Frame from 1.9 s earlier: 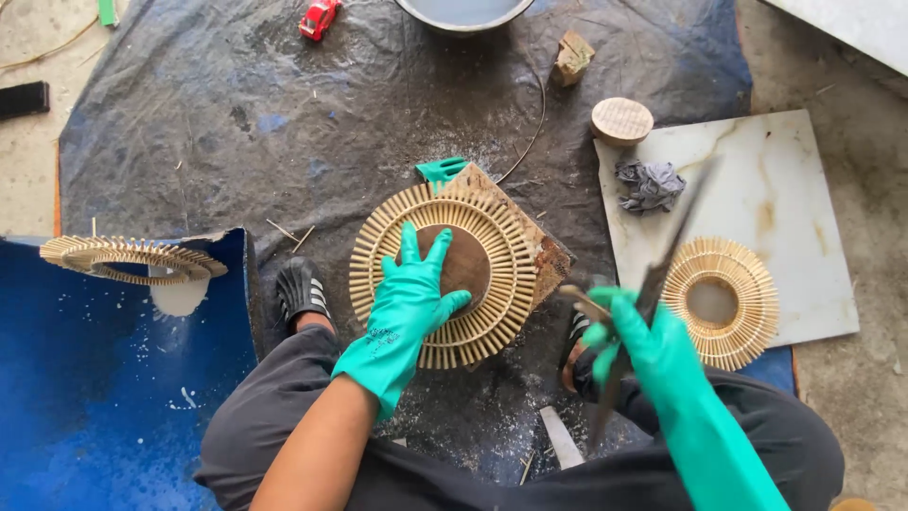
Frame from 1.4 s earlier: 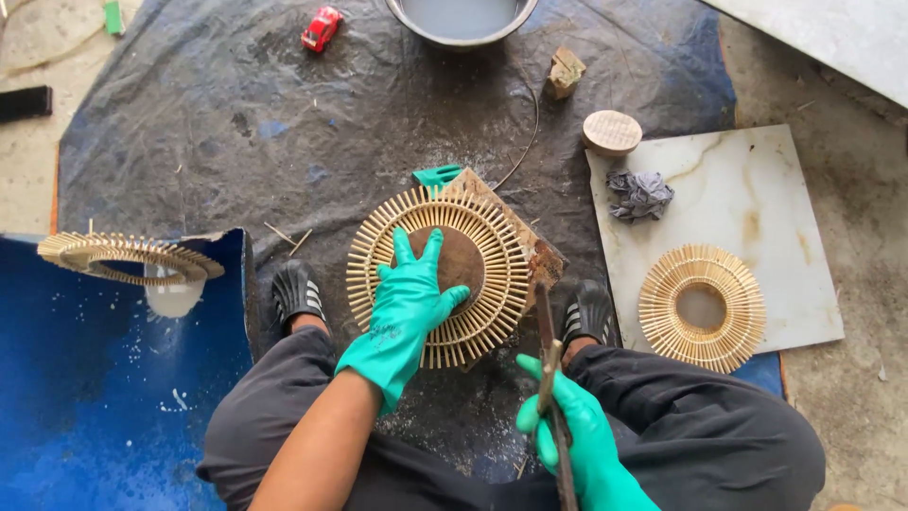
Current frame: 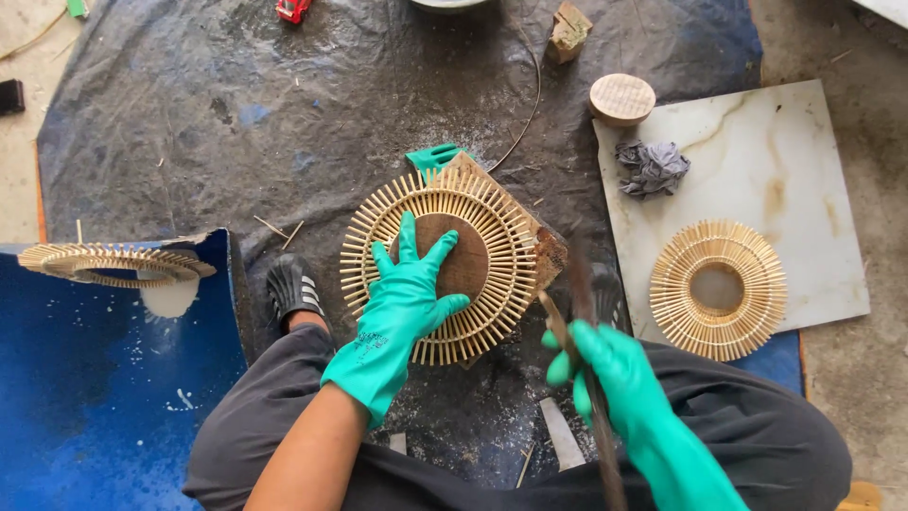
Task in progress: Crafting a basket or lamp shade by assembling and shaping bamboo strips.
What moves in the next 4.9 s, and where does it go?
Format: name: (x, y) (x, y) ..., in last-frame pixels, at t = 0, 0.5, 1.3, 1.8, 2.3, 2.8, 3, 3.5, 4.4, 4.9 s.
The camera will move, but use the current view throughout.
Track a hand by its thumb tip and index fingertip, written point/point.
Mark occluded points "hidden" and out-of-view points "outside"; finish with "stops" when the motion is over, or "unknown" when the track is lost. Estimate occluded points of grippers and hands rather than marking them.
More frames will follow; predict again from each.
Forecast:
long dark metal knife: (594, 380) (564, 375) (578, 266) (588, 369) (574, 386) (637, 250) (590, 266) (585, 261) (675, 342) (691, 341)
flat bamboo stick: (558, 326) (542, 363) (556, 273) (564, 358) (552, 361) (574, 257) (560, 265) (557, 264) (527, 302) (527, 307)
right hand: (578, 330)/(559, 346) (555, 352)/(529, 360) (557, 273)/(582, 270) (583, 355)/(553, 363) (570, 355)/(541, 360) (604, 260)/(614, 263) (565, 263)/(590, 270) (561, 262)/(589, 270) (567, 314)/(562, 298) (567, 312)/(561, 297)

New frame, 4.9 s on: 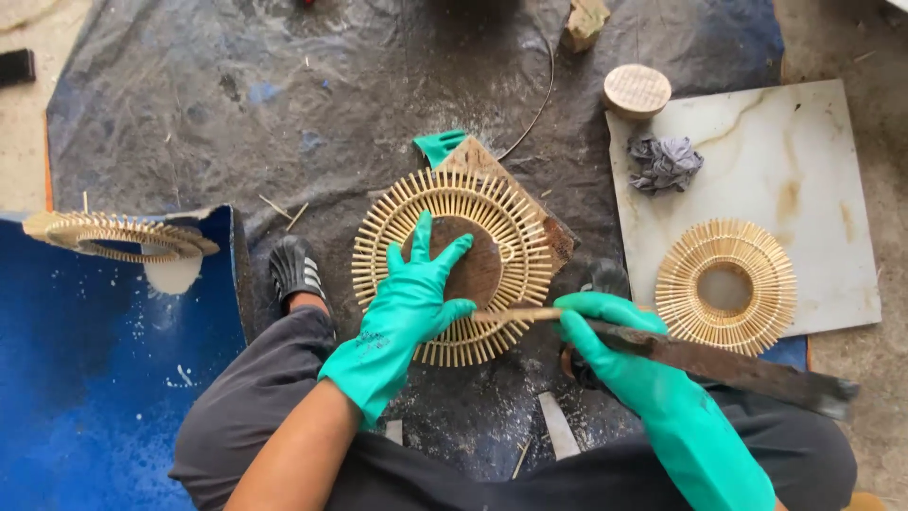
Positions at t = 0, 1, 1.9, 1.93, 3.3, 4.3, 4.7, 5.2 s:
round spoked bamboo frame with wooden center disc: (451, 267) (448, 269) (445, 276) (445, 276) (448, 279) (443, 280) (431, 282) (439, 272)
long dark metal knife: (695, 359) (685, 357) (713, 301) (717, 290) (552, 256) (649, 281) (592, 381) (547, 383)
flat bamboo stick: (528, 314) (527, 317) (573, 274) (583, 257) hidden (568, 308) stops
left hand: (469, 314)/(468, 241) (461, 317)/(466, 250) (447, 299)/(444, 238) (436, 288)/(426, 231) (367, 246)/(379, 255) (454, 281)/(441, 264) (467, 309)/(442, 226) (459, 319)/(469, 232)
right hand: (569, 321)/(563, 306) (569, 322)/(561, 304) (613, 283)/(600, 278) (625, 273)/(612, 271) (533, 261)/(527, 253) (652, 274)/(662, 250) (596, 357)/(595, 317) (552, 365)/(549, 331)

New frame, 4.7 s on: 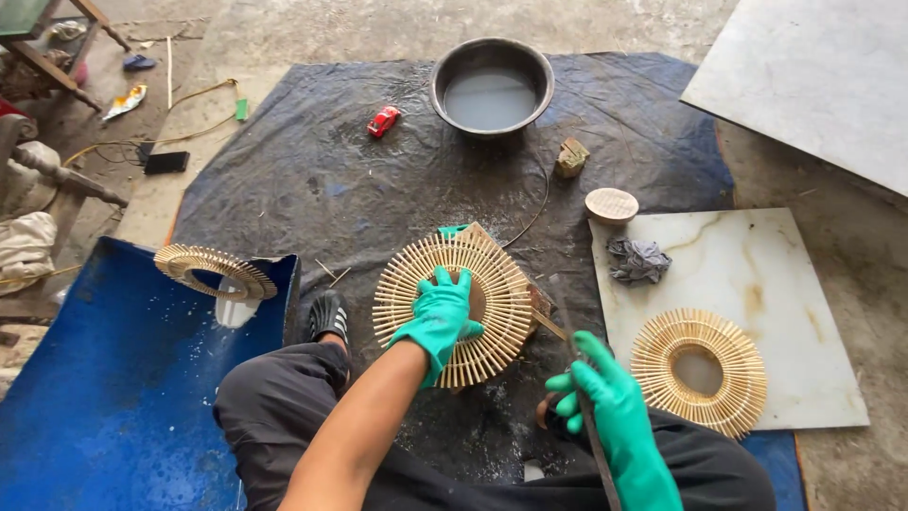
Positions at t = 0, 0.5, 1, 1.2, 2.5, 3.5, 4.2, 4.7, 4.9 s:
long dark metal knife: (583, 390) (547, 399) (573, 405) (568, 400) stops
left hand: (481, 333)/(465, 267) (475, 343)/(486, 273) (465, 345)/(482, 273) (467, 341)/(487, 273) (484, 338)/(486, 292) (484, 331)/(480, 282) (474, 333)/(474, 270) (479, 330)/(478, 280) (477, 332)/(466, 271)
right hand: (583, 364)/(586, 338) (551, 379)/(550, 356) (565, 377)/(558, 357) (561, 373)/(556, 354) stops

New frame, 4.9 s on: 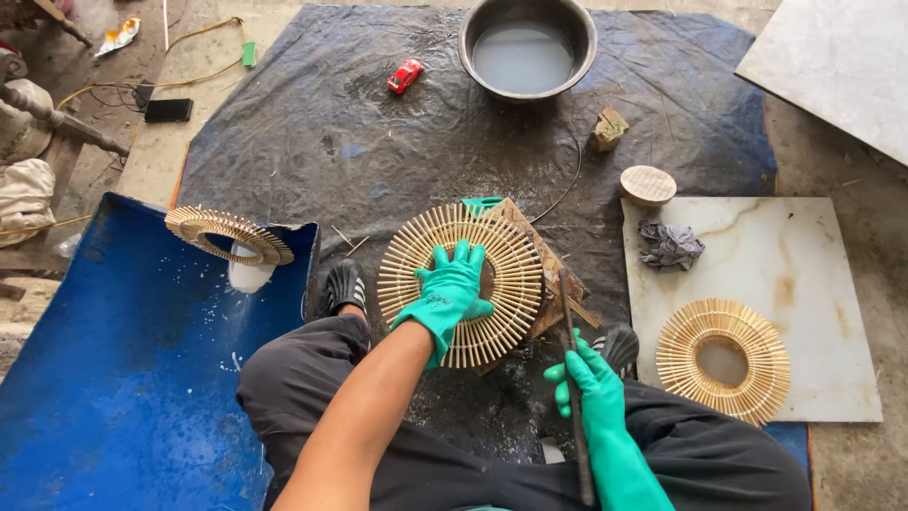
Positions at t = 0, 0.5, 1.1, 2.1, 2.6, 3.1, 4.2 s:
left hand: (488, 314)/(479, 248) (484, 321)/(485, 251) (485, 315)/(491, 258) (492, 308)/(492, 253) (488, 315)/(490, 253) (494, 310)/(497, 255) (493, 320)/(499, 251)

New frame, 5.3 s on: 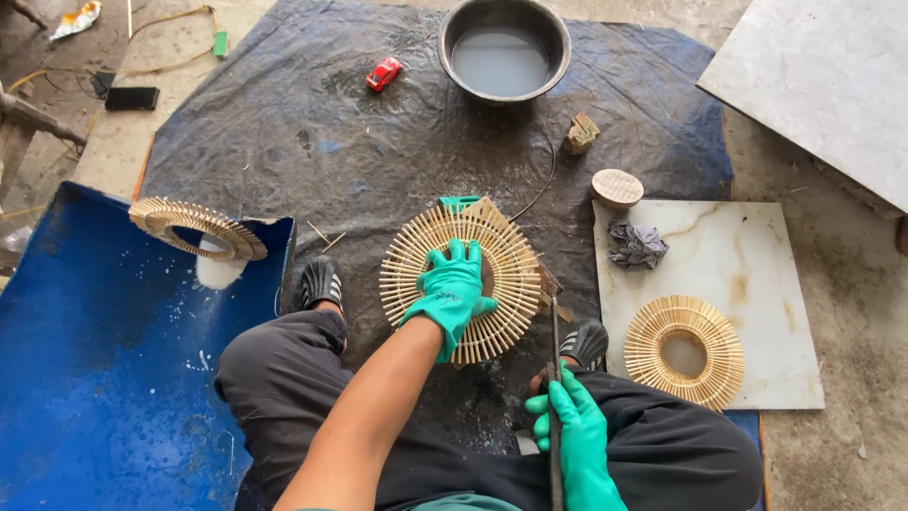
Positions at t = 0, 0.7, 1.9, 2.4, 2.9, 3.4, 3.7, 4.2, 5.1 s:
left hand: (494, 314)/(473, 245) (492, 318)/(480, 252) (487, 320)/(486, 253) (487, 314)/(488, 259) (486, 314)/(486, 254) (480, 316)/(487, 259) (475, 318)/(478, 248) (479, 310)/(481, 255) (473, 316)/(478, 242)
right hand: (556, 387)/(552, 371) (560, 383)/(558, 367) (557, 363)/(552, 345) (560, 360)/(556, 342) (556, 358)/(557, 339) (557, 360)/(552, 342) (564, 354)/(562, 337) (550, 360)/(545, 344) (551, 358)/(549, 341)

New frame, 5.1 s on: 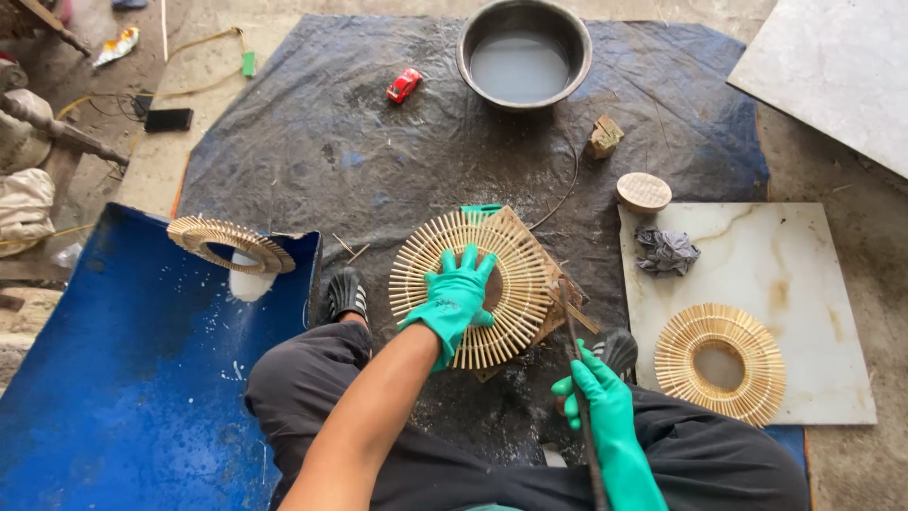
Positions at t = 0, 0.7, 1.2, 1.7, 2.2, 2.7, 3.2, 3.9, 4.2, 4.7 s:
long dark metal knife: (580, 392) (574, 393) (577, 393) (574, 387) (567, 390) (570, 389) (564, 395) (568, 391) (558, 387) (576, 390)
left hand: (490, 325)/(493, 251) (482, 317)/(453, 255) (476, 317)/(452, 253) (472, 319)/(458, 254) (481, 312)/(448, 254) (478, 316)/(450, 254) (480, 312)/(465, 254) (485, 308)/(468, 250) (487, 308)/(468, 251) (481, 308)/(458, 256)

